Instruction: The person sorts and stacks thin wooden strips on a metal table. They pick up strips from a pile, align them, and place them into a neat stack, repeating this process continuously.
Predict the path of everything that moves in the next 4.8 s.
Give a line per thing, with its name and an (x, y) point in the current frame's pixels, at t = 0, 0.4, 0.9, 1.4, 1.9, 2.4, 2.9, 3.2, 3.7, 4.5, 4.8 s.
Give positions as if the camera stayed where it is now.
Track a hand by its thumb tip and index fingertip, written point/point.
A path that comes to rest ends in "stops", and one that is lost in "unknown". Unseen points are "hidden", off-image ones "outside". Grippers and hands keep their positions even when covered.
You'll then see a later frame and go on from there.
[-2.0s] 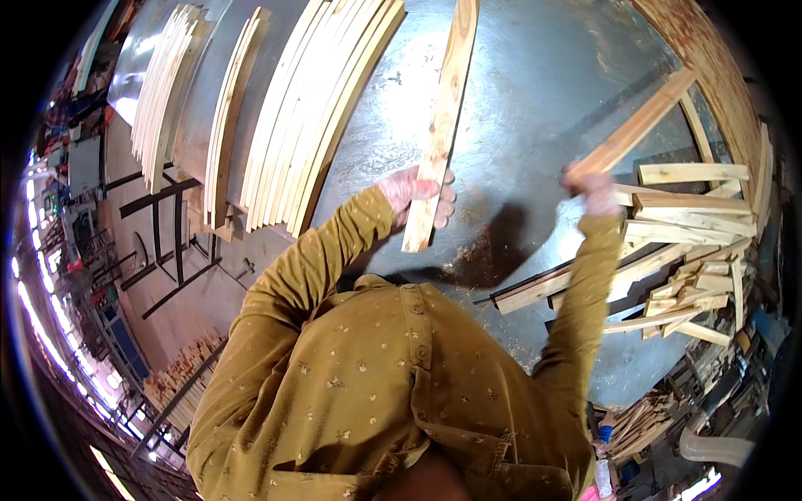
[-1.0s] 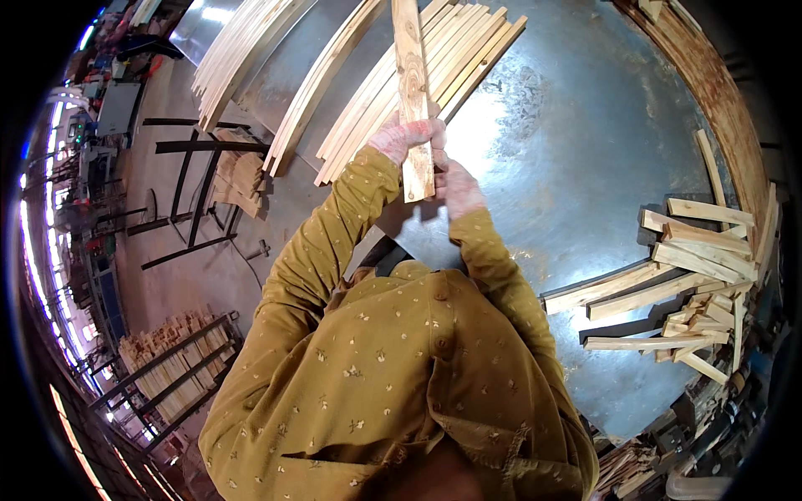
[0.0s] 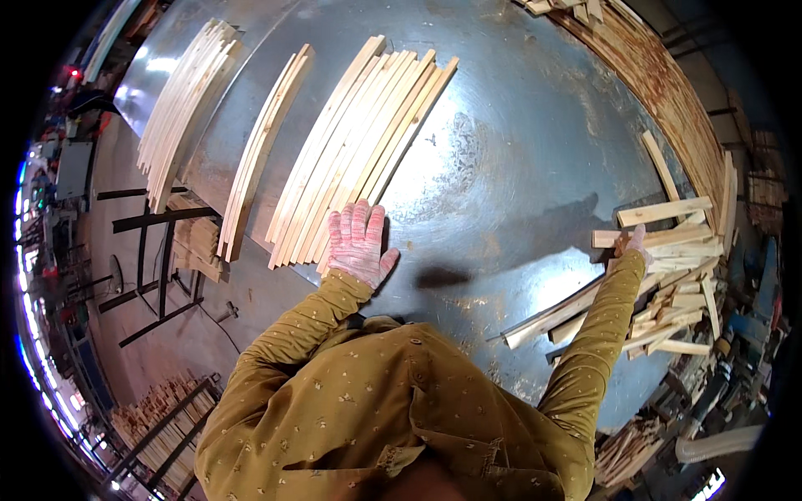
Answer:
tan wooden strip: (654, 235) (660, 241) (544, 206) (485, 187) (467, 187) (400, 155) (394, 135) (432, 123) (531, 460) (505, 449) hidden
few pale wooden strips: (670, 254) (670, 254) (647, 226) (620, 225) (568, 204) (568, 204) (568, 204) (568, 204) (568, 204) (574, 250) (623, 334)
left hand: (394, 253)/(379, 209) (443, 261)/(439, 219) (519, 231)/(518, 240) (440, 188)/(489, 223) (429, 250)/(427, 243) (371, 254)/(340, 200) (350, 242)/(341, 208) (387, 229)/(391, 199) (419, 217)/(425, 182) (478, 264)/(475, 234) (558, 320)/(575, 291)
right hand: (639, 222)/(638, 254) (634, 219)/(652, 239) (599, 230)/(618, 238) (580, 227)/(607, 242) (447, 209)/(468, 196) (427, 82)/(439, 65) (425, 87)/(455, 69) (353, 267)/(408, 219) (475, 425)/(483, 422) (490, 457)/(493, 448) (578, 447)/(588, 448)

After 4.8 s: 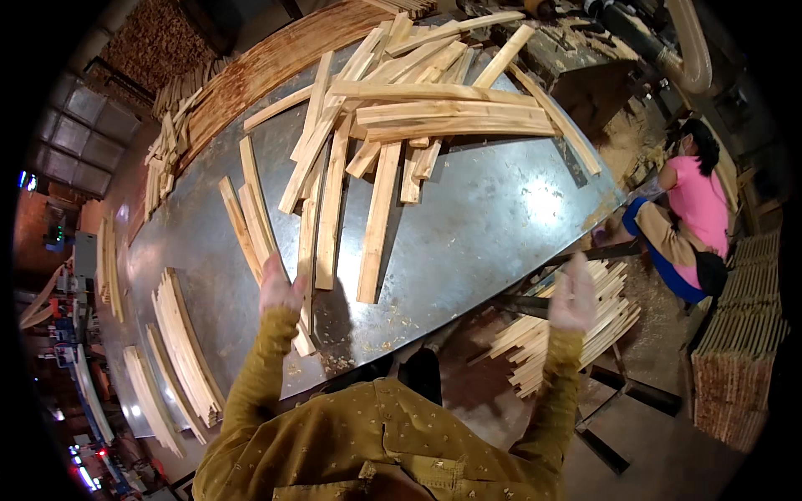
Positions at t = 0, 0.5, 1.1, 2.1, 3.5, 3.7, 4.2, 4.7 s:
few pale wooden strips: (254, 228) (282, 140) (282, 140) hidden hidden hidden hidden hidden
pale wooden strip: (457, 129) (448, 134) (684, 270) (628, 334) hidden hidden hidden hidden
knotty wooden strip: (454, 115) (447, 120) (485, 116) (378, 122) (318, 227) (308, 229) (384, 188) (621, 350)
wooden strip with brown streak: (451, 109) (449, 104) (484, 104) (388, 118) (241, 267) (245, 267) (259, 252) (239, 271)
pale wooden strip: (432, 93) (432, 93) (480, 91) (399, 115) (272, 264) (277, 262) (287, 262) (259, 263)
left hand: (300, 274)/(274, 251) (381, 130)/(391, 108) (405, 117)/(414, 75) (372, 204)/(350, 182) (271, 284)/(280, 284) (273, 291)/(285, 288) (280, 287)/(291, 288) (266, 275)/(272, 277)
right hand: (564, 279)/(580, 261) (505, 138)/(504, 107) (612, 319)/(643, 314) (636, 345)/(635, 326) (345, 286)/(351, 273) (344, 298)/(351, 281) (416, 304)/(427, 282) (583, 378)/(590, 381)

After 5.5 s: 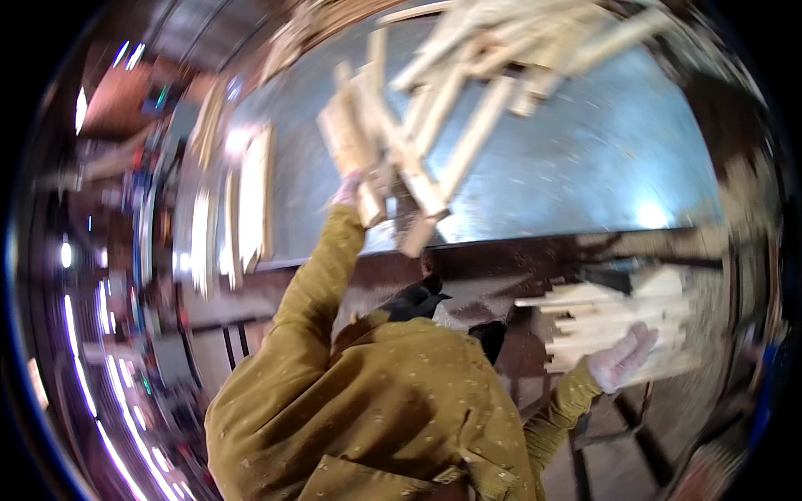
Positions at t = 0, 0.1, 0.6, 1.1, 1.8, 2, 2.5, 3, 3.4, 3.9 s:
wooden strip with brown streak: (351, 150) (345, 150) (314, 169) (313, 175) (310, 181) (304, 166) (302, 140) (374, 98) (668, 347) (650, 363)
tan wooden strip: hidden (357, 130) (350, 149) (337, 153) (345, 87) (339, 72) (327, 41) (318, 17) stops
pale wooden strip: (401, 144) (401, 144) (401, 144) (401, 144) (401, 144) (401, 144) (401, 144) (401, 144) (401, 147) (369, 123)
left hand: (356, 172)/(369, 175) (345, 178)/(369, 175) (315, 185)/(331, 187) (320, 196)/(325, 194) (314, 205)/(324, 202) (302, 190)/(313, 186) (291, 155)/(279, 134) (374, 133)/(384, 138) (412, 165)/(393, 141) (369, 170)/(356, 152)
right hand: (619, 325)/(640, 318) (528, 260)/(543, 236) (359, 166)/(351, 178) (330, 200)/(346, 172) (304, 129)/(316, 116) (302, 109)/(303, 106) (325, 179)/(341, 178) (342, 208)/(378, 174) (562, 362)/(589, 375) (611, 369)/(613, 375)

